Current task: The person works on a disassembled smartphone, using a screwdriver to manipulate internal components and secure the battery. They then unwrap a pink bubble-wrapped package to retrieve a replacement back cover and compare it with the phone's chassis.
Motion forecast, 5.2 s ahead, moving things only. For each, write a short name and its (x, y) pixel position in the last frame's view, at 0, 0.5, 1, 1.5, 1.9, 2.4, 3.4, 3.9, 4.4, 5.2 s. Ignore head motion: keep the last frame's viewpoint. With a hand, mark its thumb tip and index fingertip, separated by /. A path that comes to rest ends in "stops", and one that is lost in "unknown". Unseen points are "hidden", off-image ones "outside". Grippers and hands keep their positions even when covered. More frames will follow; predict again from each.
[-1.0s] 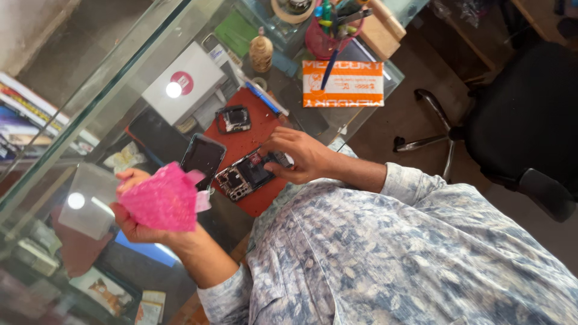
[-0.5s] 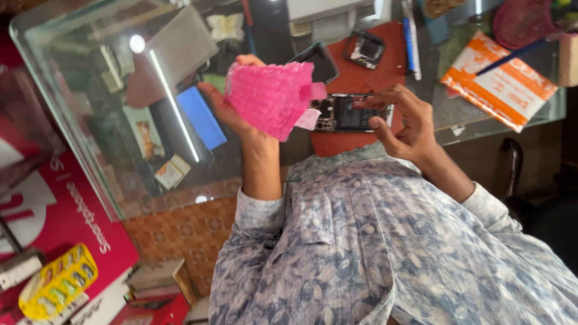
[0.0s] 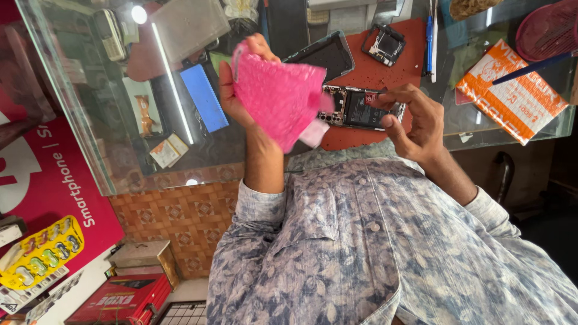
pink bubble-wrap package: (278, 97) (194, 104) (134, 106) (160, 107) (187, 107) (181, 97) (174, 107) (191, 93) (227, 134) (258, 135)
left hand: (222, 68)/(245, 50) (143, 115)/(141, 85) (115, 146)/(118, 129) (140, 127)/(131, 121) (161, 121)/(146, 107) (156, 118)/(152, 107) (190, 100)/(138, 113) (176, 118)/(157, 116) (197, 117)/(200, 107) (209, 119)/(204, 117)
right hand: (386, 115)/(386, 98) (436, 88)/(430, 79) (450, 86)/(435, 76) (466, 87)/(444, 77) (533, 91)/(496, 77) (508, 90)/(473, 83) (468, 88)/(450, 83) (433, 100)/(443, 78) (374, 132)/(392, 88) (361, 137)/(374, 104)

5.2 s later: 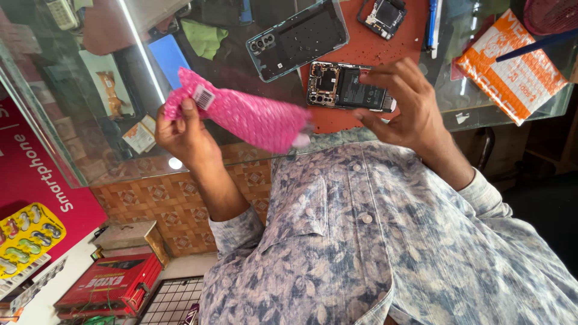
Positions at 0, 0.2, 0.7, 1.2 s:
pink bubble-wrap package: (242, 115) (243, 121) (195, 101) (199, 115)
left hand: (186, 100)/(180, 98) (185, 111)/(178, 119) (153, 133)/(151, 153) (141, 125)/(120, 123)
right hand: (352, 113)/(366, 77) (340, 120)/(347, 92) (398, 81)/(377, 79) (405, 77)/(381, 79)

